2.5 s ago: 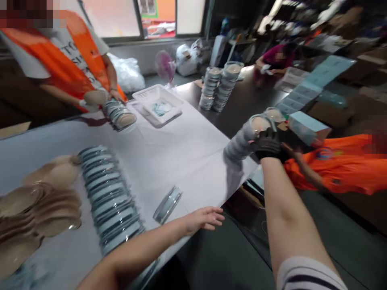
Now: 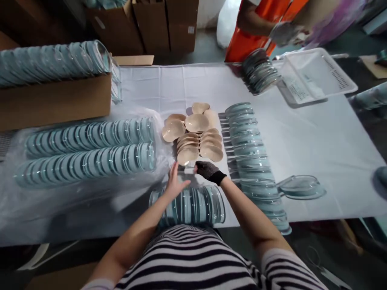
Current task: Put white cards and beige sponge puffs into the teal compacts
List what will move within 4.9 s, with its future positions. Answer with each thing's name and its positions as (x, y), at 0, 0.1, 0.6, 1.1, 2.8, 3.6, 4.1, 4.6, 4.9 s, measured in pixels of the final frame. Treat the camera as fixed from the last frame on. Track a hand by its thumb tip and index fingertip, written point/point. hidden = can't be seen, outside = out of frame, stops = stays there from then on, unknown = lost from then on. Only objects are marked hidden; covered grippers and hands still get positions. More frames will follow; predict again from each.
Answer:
row of teal compacts: (189, 205) (189, 205) (189, 205) (189, 205) (181, 200) (179, 205) (179, 203) stops
white card: (187, 170) (190, 171) (207, 167) (214, 162) hidden hidden hidden hidden hidden
beige sponge puff: (188, 155) (188, 155) (188, 156) (210, 167) (219, 225) (214, 215) (216, 213) (216, 207) (215, 203)
left hand: (189, 181)/(185, 168) (190, 179)/(187, 169) (205, 155)/(204, 155) (213, 152)/(214, 155) (211, 221)/(209, 216) (210, 224)/(211, 216) (211, 219)/(215, 212) (211, 216)/(210, 216) (211, 203)/(212, 201)
right hand: (194, 169)/(195, 170) (193, 169)/(194, 170) (213, 165)/(211, 161) (219, 154)/(218, 149) (221, 237)/(226, 225) unknown

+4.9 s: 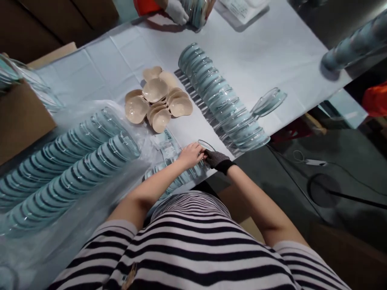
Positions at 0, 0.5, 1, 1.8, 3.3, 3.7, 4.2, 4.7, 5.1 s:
white card: hidden (170, 138) (181, 144) (196, 115) hidden hidden hidden hidden hidden
beige sponge puff: hidden hidden hidden (199, 105) (212, 177) (205, 169) (199, 169) hidden hidden
left hand: (203, 154)/(204, 153) (170, 143)/(170, 143) (185, 149)/(182, 152) (192, 107)/(194, 107) (196, 174)/(195, 165) (198, 175)/(194, 173) (195, 177)/(195, 171) (195, 168)/(198, 162) (165, 141)/(167, 141)
right hand: (204, 158)/(202, 155) (203, 150)/(198, 156) (187, 141)/(184, 142) (203, 110)/(203, 112) (215, 186)/(215, 180) (207, 178)/(208, 168) (198, 172)/(201, 169) (200, 172)/(198, 171) (204, 165)/(204, 173)

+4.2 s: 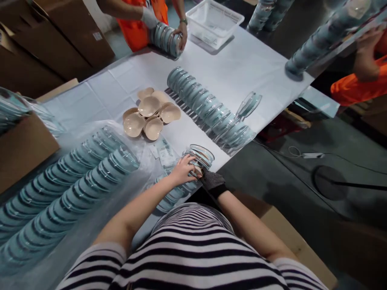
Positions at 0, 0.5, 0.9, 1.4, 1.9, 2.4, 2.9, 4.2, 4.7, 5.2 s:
white card: hidden hidden (165, 149) (174, 147) (188, 141) (181, 130) hidden hidden hidden hidden
beige sponge puff: hidden hidden (169, 110) (169, 110) (172, 109) (184, 123) (172, 158) hidden hidden (217, 183)
left hand: (194, 179)/(194, 173) (193, 170)/(195, 164) (162, 149)/(164, 149) (174, 155)/(175, 154) (173, 113)/(168, 105) (179, 120)/(180, 115) (148, 145)/(173, 140) unknown
right hand: (197, 174)/(199, 172) (199, 175)/(197, 175) (201, 165)/(203, 174) (177, 146)/(181, 152) (195, 134)/(195, 138) (183, 116)/(183, 115) (177, 142)/(168, 135) unknown

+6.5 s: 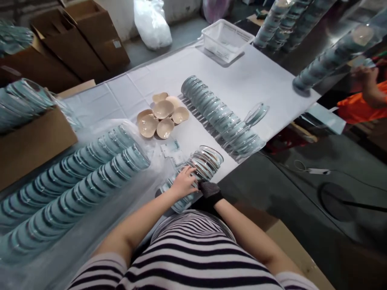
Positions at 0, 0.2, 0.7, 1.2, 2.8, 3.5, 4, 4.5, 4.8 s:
white card: hidden (172, 153) (182, 154) (185, 157) hidden hidden hidden hidden hidden
beige sponge puff: hidden hidden hidden hidden (174, 212) (197, 200) (191, 189) (190, 187) hidden
left hand: (196, 187)/(195, 180) (179, 160)/(177, 153) (183, 155)/(183, 153) (185, 152)/(182, 156) (166, 193)/(175, 187) (185, 201)/(182, 194) (185, 200)/(184, 194) (184, 202)/(186, 193) (184, 178)/(186, 169)
right hand: (199, 188)/(199, 189) (204, 187)/(203, 187) (183, 158)/(181, 153) (193, 152)/(189, 155) (175, 236)/(178, 202) (201, 208)/(203, 195) (191, 199)/(195, 187) (191, 191)/(191, 191) (190, 193)/(189, 193)

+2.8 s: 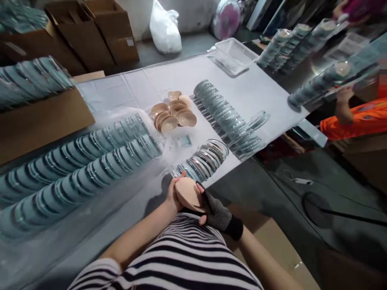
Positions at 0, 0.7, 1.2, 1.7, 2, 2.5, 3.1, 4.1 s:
beige sponge puff: (189, 194) (204, 190) (199, 180) (198, 178) hidden hidden hidden hidden
white card: hidden hidden hidden hidden hidden (183, 145) (197, 143) (205, 146)
left hand: (182, 177)/(187, 175) (194, 189)/(192, 183) (195, 188)/(194, 182) (194, 189)/(196, 182) (195, 168)/(197, 160) (182, 142)/(181, 143) (195, 148)/(199, 143) (188, 120)/(188, 119)
right hand: (193, 213)/(195, 184) (208, 197)/(210, 186) (200, 189)/(203, 179) (199, 182)/(198, 183) (198, 183)/(196, 185) (199, 184)/(197, 185) (211, 157)/(216, 146) (213, 140)/(212, 142)

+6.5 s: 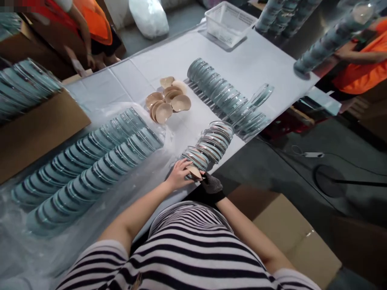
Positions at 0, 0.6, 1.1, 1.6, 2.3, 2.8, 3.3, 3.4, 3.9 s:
left hand: (193, 181)/(192, 175) (193, 180)/(196, 171) (193, 175)/(195, 166) (197, 180)/(197, 161) (208, 126)/(207, 124) (207, 126)/(206, 130) (210, 128)/(208, 127) (209, 130)/(207, 125) (209, 135)/(207, 126)
right hand: (200, 177)/(197, 173) (200, 174)/(199, 175) (197, 177)/(195, 172) (224, 137)/(228, 130) (217, 130)/(214, 128) (213, 133)/(213, 135) unknown

